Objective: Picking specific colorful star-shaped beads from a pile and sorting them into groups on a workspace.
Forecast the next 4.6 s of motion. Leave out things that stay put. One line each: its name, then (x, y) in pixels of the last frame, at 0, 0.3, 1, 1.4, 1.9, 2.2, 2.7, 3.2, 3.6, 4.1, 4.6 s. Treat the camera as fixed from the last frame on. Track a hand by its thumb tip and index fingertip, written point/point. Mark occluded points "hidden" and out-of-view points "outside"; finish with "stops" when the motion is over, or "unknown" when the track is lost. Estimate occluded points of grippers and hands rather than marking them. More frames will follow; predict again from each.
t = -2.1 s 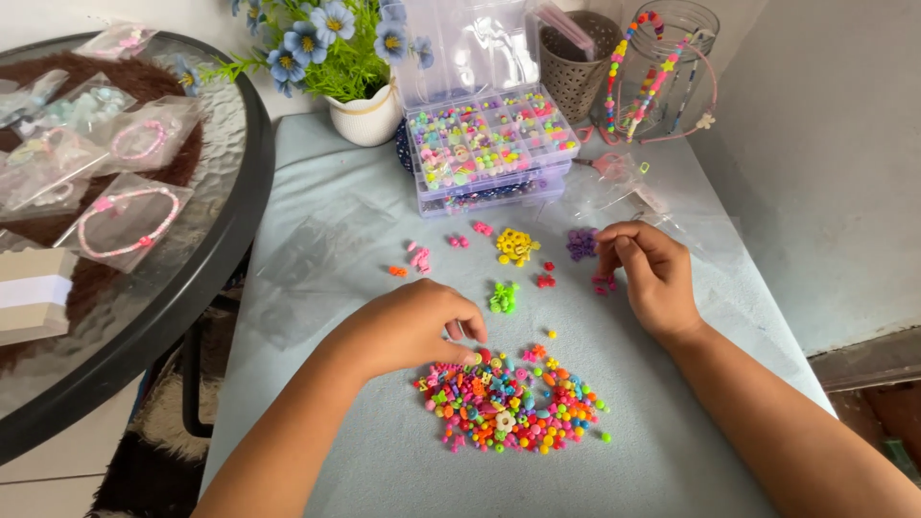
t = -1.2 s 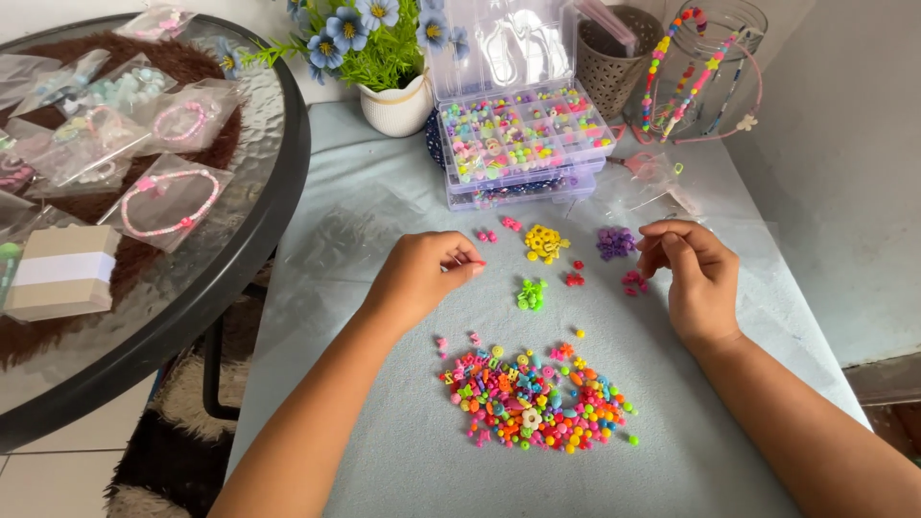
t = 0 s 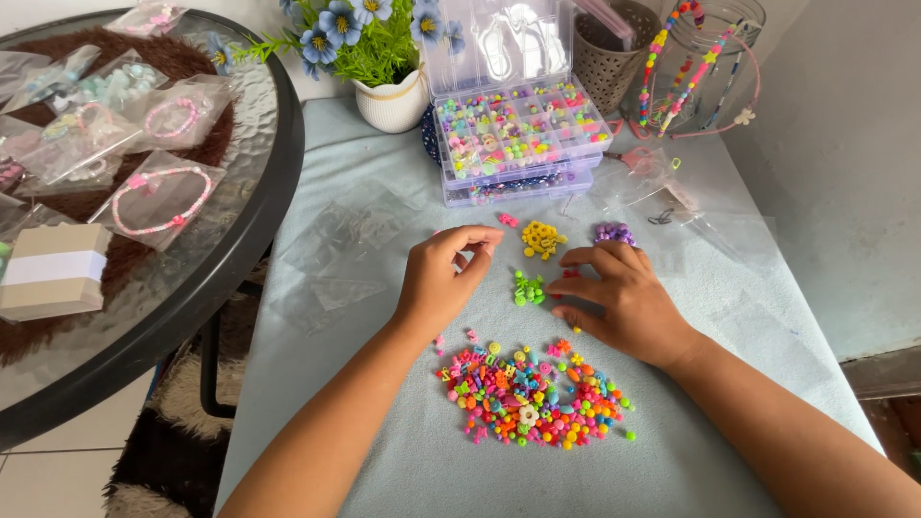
orange star bead: (564, 345) (564, 345) (564, 345) (564, 345) (564, 345) (564, 345) (564, 345) (564, 345) (564, 345) (564, 347) (627, 235)
small yellow bead: (527, 350) (527, 350) (527, 350) (527, 350) (524, 354) (522, 357) (517, 243) (534, 238) hidden hidden hidden
left hand: (488, 249)/(499, 233) (488, 245)/(498, 232) (499, 258)/(513, 251) (490, 347)/(499, 333) (510, 357)/(515, 355) (511, 359)/(512, 358) (522, 257)/(523, 248) (529, 238)/(531, 231) (512, 333)/(513, 334) (511, 346)/(512, 328) (511, 351)/(517, 336)
right hand: (553, 308)/(552, 287) (577, 283)/(572, 266) (577, 281)/(573, 273) (578, 287)/(571, 280) (585, 281)/(575, 277) (583, 282)/(575, 279) (592, 270)/(585, 267) (597, 263)/(588, 262) (570, 323)/(550, 320) (564, 350)/(557, 346) (629, 245)/(635, 240)

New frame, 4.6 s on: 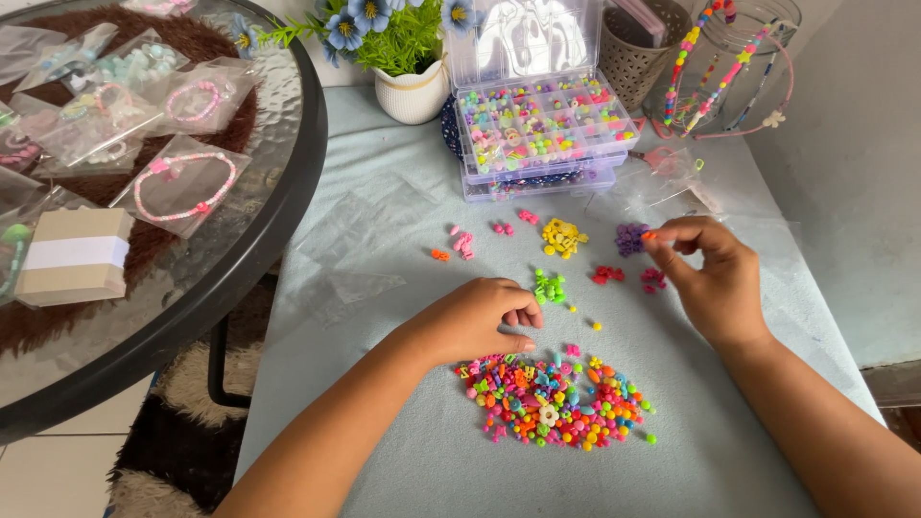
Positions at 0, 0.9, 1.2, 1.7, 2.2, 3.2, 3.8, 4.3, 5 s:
orange star bead: (649, 236) (583, 320) (597, 296) (581, 323) (422, 268) (433, 260) stops
hot pink star bead: (571, 350) (571, 350) (571, 350) (571, 350) (571, 350) (571, 350) (571, 350) (570, 352) (624, 262)
left hand: (528, 350)/(535, 334) (569, 330)/(572, 325) (570, 343)/(572, 344) (577, 331)/(576, 318) (417, 278)/(415, 260) (420, 268)/(425, 255) (501, 342)/(505, 330) (497, 350)/(500, 334) (506, 344)/(509, 342)
right hand: (650, 246)/(657, 241) (583, 321)/(578, 313) (596, 298)/(596, 288) (585, 328)/(583, 318) (606, 292)/(603, 288) (599, 295)/(595, 290) (602, 305)/(583, 300) (569, 358)/(566, 348) (625, 258)/(628, 260)

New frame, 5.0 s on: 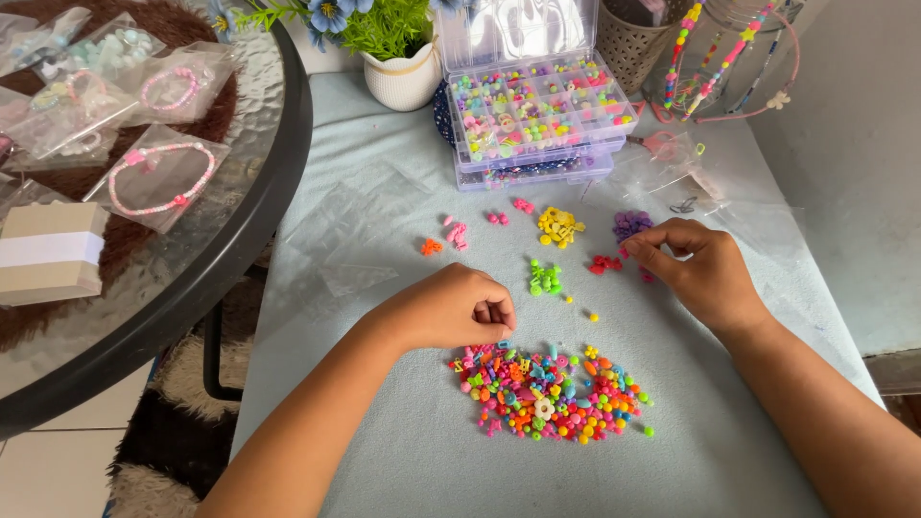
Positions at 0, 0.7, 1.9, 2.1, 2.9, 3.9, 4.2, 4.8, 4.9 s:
hot pink star bead: (623, 250) (648, 265) stops
light pink bead: hidden hidden (495, 332) (485, 301) (447, 222) (450, 221) (450, 221) hidden hidden
light pink bead: (451, 328) (451, 328) (451, 328) (451, 328) (451, 328) (451, 328) (455, 324) (460, 237) (446, 224)
left hand: (503, 336)/(505, 333) (505, 333)/(507, 335) (488, 342)/(492, 335) (482, 304)/(490, 294) (428, 231)/(443, 222) (450, 306)/(456, 289) (444, 331)/(454, 321) (453, 250)/(458, 240) (443, 230)/(449, 219)
right hand: (624, 246)/(627, 248) (655, 256)/(655, 258) (580, 329)/(569, 337) stops

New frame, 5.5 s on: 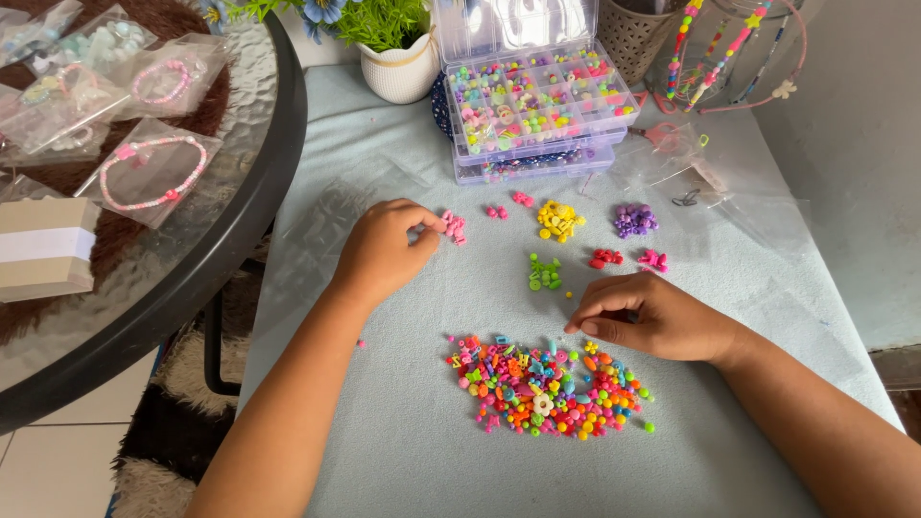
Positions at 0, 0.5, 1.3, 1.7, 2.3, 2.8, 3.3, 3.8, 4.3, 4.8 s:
bright pink star bead: (472, 341) (472, 341) (474, 341) (485, 311) (507, 261) (573, 303) (653, 243) (653, 260) stops
left hand: (433, 231)/(439, 234) (433, 257)/(433, 251) (465, 351)/(476, 326) (483, 319)/(482, 316) (497, 264)/(500, 258) (561, 307)/(565, 298) (549, 310)/(553, 297) (542, 307)/(544, 299) (534, 306)/(540, 298) (519, 330)/(534, 312)
right hand: (582, 324)/(566, 332) (581, 322)/(565, 333) (580, 325)/(565, 333) (582, 325)/(565, 333) (585, 315)/(570, 323) (578, 315)/(570, 302) (663, 238)/(658, 241) (664, 261)/(658, 263) (624, 300)/(615, 296) (566, 350)/(542, 341)

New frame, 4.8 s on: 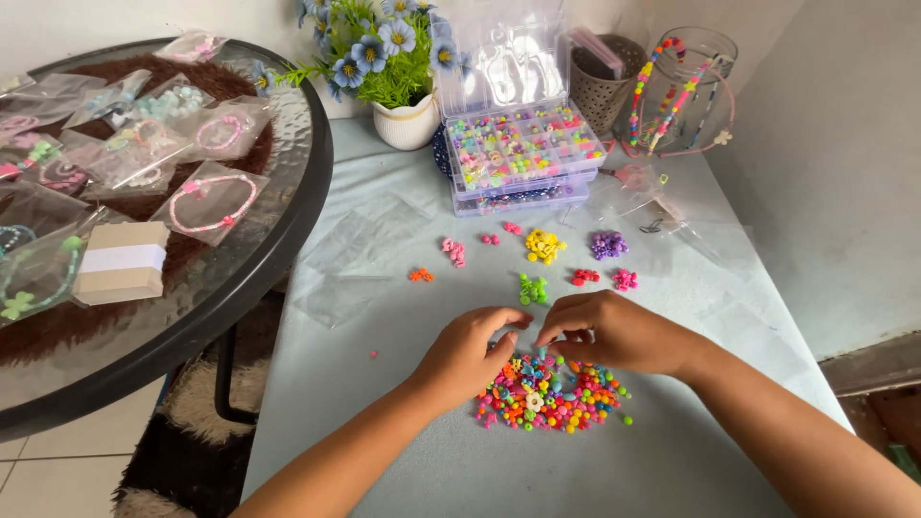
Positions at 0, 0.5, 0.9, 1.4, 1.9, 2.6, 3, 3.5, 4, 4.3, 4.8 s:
light blue letter bead: hidden hidden hidden hidden hidden hidden hidden (531, 359) (523, 336) (523, 337) (534, 349)
light blue bead: (543, 351) hidden hidden hidden hidden hidden hidden (547, 361) (557, 326) (555, 326) (542, 351)
left hand: (514, 336)/(527, 320) (520, 346)/(529, 328) (521, 346)/(530, 333) (527, 349)/(532, 339) (529, 353)/(534, 339) (524, 345)/(532, 336) (521, 366)/(525, 358) (523, 369)/(528, 363) (521, 342)/(523, 333) (520, 347)/(518, 329) (530, 355)/(519, 349)
right hand: (556, 350)/(535, 344) (543, 366)/(532, 351) (547, 360)/(540, 353) (542, 361)/(541, 359) (606, 297)/(577, 304) (659, 233)/(659, 210) (557, 362)/(549, 353) (546, 369)/(549, 364) (559, 339)/(552, 324) (559, 336)/(553, 321) (548, 353)/(538, 344)

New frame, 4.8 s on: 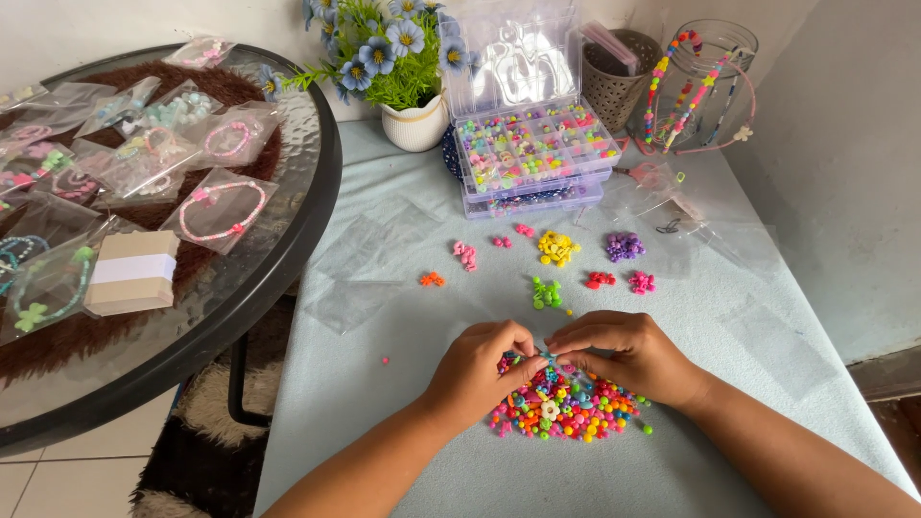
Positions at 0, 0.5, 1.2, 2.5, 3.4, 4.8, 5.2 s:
light blue letter bead: (544, 354) (546, 350) (548, 350) (542, 342) (466, 303) stops
light blue bead: (553, 357) (553, 351) (550, 350) (546, 342) (473, 303) stops
left hand: (540, 360)/(529, 354) (542, 359)/(537, 346) (546, 361)/(539, 345) (537, 344)/(537, 338) (451, 305)/(474, 293) (450, 306)/(456, 299) (446, 307)/(459, 295)
right hand: (558, 360)/(548, 349) (565, 357)/(551, 346) (560, 358)/(549, 345) (556, 351)/(551, 341) (578, 313)/(574, 305) (546, 389)/(530, 380) (548, 387)/(531, 380)

